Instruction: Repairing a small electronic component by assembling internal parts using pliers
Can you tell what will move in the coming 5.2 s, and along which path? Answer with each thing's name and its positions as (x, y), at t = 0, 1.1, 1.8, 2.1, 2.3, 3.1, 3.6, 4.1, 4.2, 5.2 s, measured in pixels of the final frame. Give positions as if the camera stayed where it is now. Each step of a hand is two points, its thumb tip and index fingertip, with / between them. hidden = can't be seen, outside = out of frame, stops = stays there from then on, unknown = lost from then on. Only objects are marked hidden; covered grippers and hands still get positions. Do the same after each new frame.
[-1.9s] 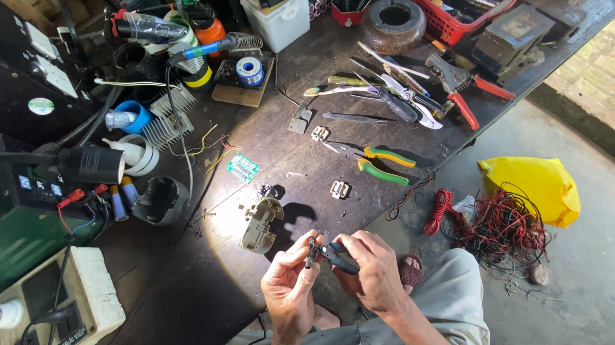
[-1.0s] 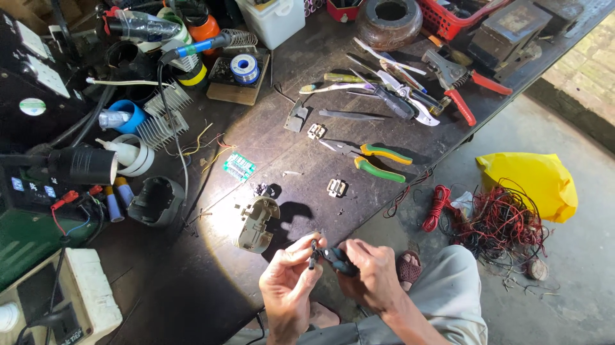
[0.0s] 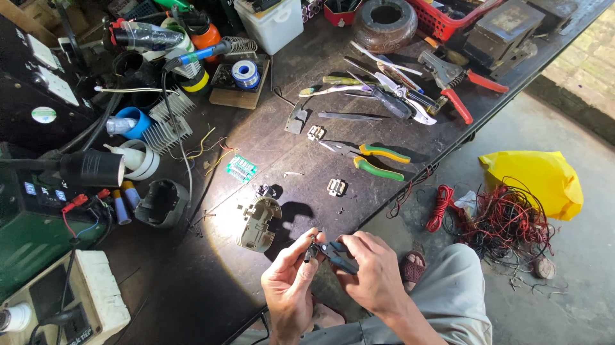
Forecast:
blue-handled flush cutters: (337, 255) (346, 259) (341, 247) (339, 247) (341, 248) (411, 131) (419, 140) stops
small black terminal block: (311, 252) (315, 250) (301, 246) (302, 247) (304, 246) (307, 263) (286, 277) (297, 257) (297, 255) (299, 225)
beige plastic housing: (258, 224) (258, 224) (258, 224) (258, 224) (258, 224) (258, 224) (258, 224) (258, 224) (258, 224) (272, 238)
left hand: (315, 261)/(310, 235) (315, 260)/(314, 245) (303, 255)/(299, 232) (306, 256)/(299, 231) (308, 258)/(300, 231) (311, 267)/(306, 268) (288, 284)/(288, 279) (294, 265)/(292, 258) (295, 262)/(292, 257) (272, 246)/(263, 227)
right hand: (340, 273)/(341, 242) (332, 263)/(335, 271) (337, 258)/(342, 236) (337, 261)/(339, 234) (339, 259)/(341, 240) (392, 143)/(410, 114) (337, 218)/(333, 210) (348, 264)/(344, 259) (336, 264)/(332, 259) (306, 233)/(306, 228)

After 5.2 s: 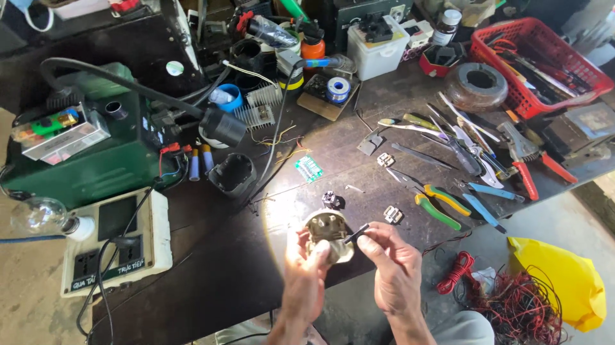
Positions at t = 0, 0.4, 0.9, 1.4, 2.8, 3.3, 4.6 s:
small black terminal block: (357, 233) (346, 228) (345, 231) (337, 221) (323, 222) (322, 223) (327, 231)
beige plastic housing: (327, 236) (335, 229) (336, 230) (332, 222) (325, 225) (324, 223) (327, 231)
left hand: (327, 243)/(322, 224) (348, 246)/(325, 212) (333, 242)/(325, 217) (317, 228)/(316, 215) (318, 239)/(317, 231) (318, 237)/(318, 223) (319, 257)/(305, 202)
right hand: (362, 242)/(363, 237) (346, 239)/(343, 238) (346, 238)/(348, 240) (338, 228)/(345, 216) (331, 228)/(324, 217) (331, 226)/(325, 216) (334, 226)/(342, 215)

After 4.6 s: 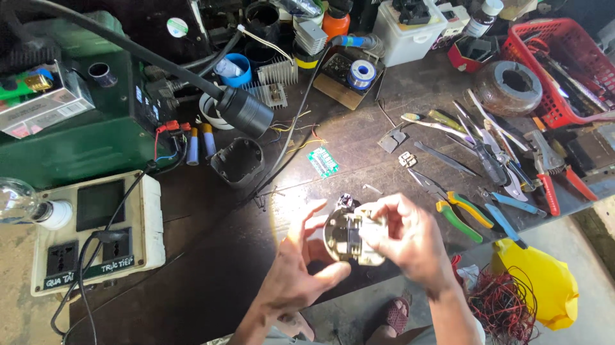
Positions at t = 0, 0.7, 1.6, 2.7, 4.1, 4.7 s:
small black terminal block: (354, 238) (348, 266) hidden (352, 242) hidden (360, 254)
beige plastic housing: (354, 238) (349, 271) (346, 257) (356, 251) (373, 248) (367, 254)
left hand: (347, 269)/(330, 203) (344, 276)/(342, 245) (327, 279)/(311, 269) (342, 252)/(350, 255) (361, 250)/(371, 242) (352, 250)/(360, 236)
right hand: (362, 232)/(371, 221) (357, 274)/(372, 258) (345, 295)/(372, 295) (361, 260)/(381, 244) (374, 251)/(386, 237) (370, 246)/(387, 233)

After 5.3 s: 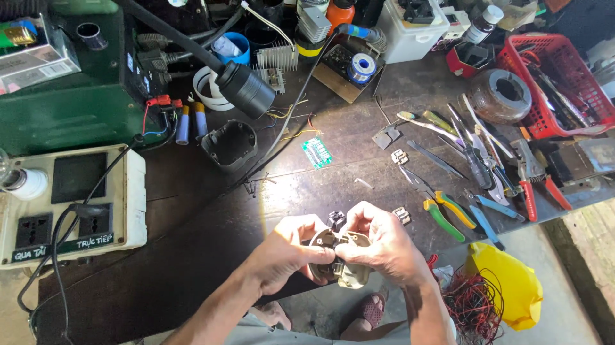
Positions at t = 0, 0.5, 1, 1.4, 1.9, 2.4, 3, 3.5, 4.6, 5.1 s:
small black terminal block: (337, 257) (333, 249) (305, 247) (295, 242) (294, 238) (307, 226) (310, 227) (310, 229) (263, 262) (300, 261)
beige plastic housing: (340, 259) (336, 247) (306, 244) (295, 236) (294, 237) (309, 225) (308, 228) (307, 230) (264, 256) (302, 260)
left hand: (334, 259)/(329, 245) (331, 250)/(317, 240) (302, 245)/(299, 234) (288, 236)/(277, 237) (289, 239)/(279, 238) (302, 227)/(298, 218) (305, 229)/(298, 223) (308, 229)/(299, 226) (256, 261)/(254, 254) (295, 262)/(288, 262)
right hand: (338, 251)/(347, 234) (360, 249)/(362, 223) (416, 231)/(407, 221) (410, 226)/(412, 211) (365, 182)/(362, 174) (339, 213)/(338, 207) (319, 223)/(314, 215) (317, 224)/(315, 217) (304, 125)/(311, 129) (374, 257)/(375, 255)

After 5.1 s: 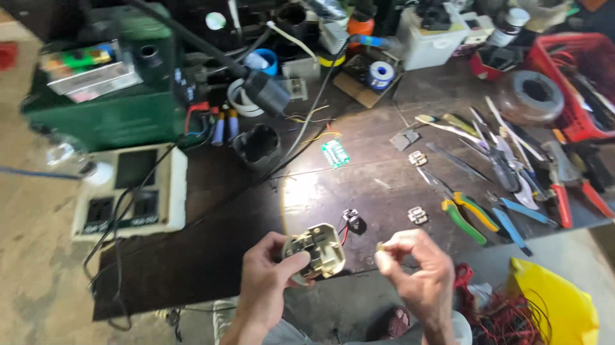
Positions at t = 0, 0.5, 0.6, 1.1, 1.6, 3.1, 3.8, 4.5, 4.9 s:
blue-handled flush cutters: (511, 215) (511, 215) (511, 215) (511, 215) (511, 215) (511, 215) (509, 215) (502, 262) (408, 271)
small black terminal block: (311, 255) (329, 272) (333, 278) (338, 314) (294, 237) (299, 225) stops
beige plastic housing: (314, 254) (329, 270) (333, 275) (340, 308) (300, 232) (299, 224) stops
small brass contact: (381, 247) (350, 270) (347, 275) (346, 310) hidden hidden hidden (400, 226) (394, 240)
left hand: (307, 256)/(300, 255) (324, 276)/(320, 272) (328, 282)/(324, 279) (333, 321)/(329, 315) (294, 236)/(289, 229) (374, 254)/(378, 244) (395, 246)/(399, 244) (397, 229)/(401, 229) (395, 245)/(396, 234)
right hand: (381, 255)/(383, 252) (350, 277)/(352, 270) (349, 284)/(351, 276) (348, 318)/(348, 304) (383, 240)/(381, 235) (451, 215)/(471, 209) (511, 236)/(534, 214) (510, 274)/(510, 259) (411, 290)/(417, 261)

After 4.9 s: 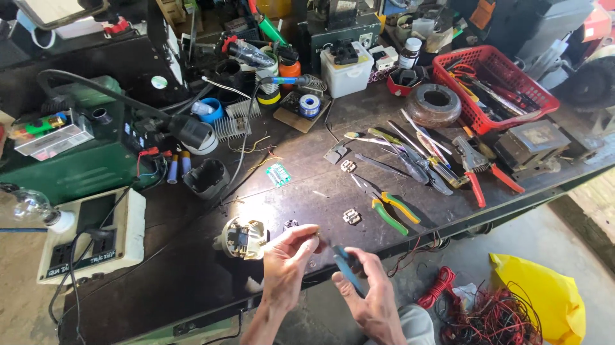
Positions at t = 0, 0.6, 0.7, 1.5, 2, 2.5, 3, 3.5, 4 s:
blue-handled flush cutters: (347, 265) (341, 259) (341, 260) (336, 247) (334, 252) (336, 252) (334, 249) (332, 242) (328, 244)
left hand: (318, 240)/(320, 231) (312, 247)/(315, 241) (313, 248)/(315, 238) (314, 244)/(316, 241) (312, 243)/(316, 238) (314, 242)/(315, 238) (314, 234)/(312, 227) (312, 230)/(304, 232) (309, 237)/(310, 227)
right hand: (336, 277)/(344, 252) (336, 275)/(340, 240) (338, 273)/(339, 240) (355, 266)/(327, 234) (336, 252)/(324, 233) (331, 249)/(326, 231) (332, 253)/(327, 231) (316, 243)/(327, 259) (326, 250)/(333, 257)

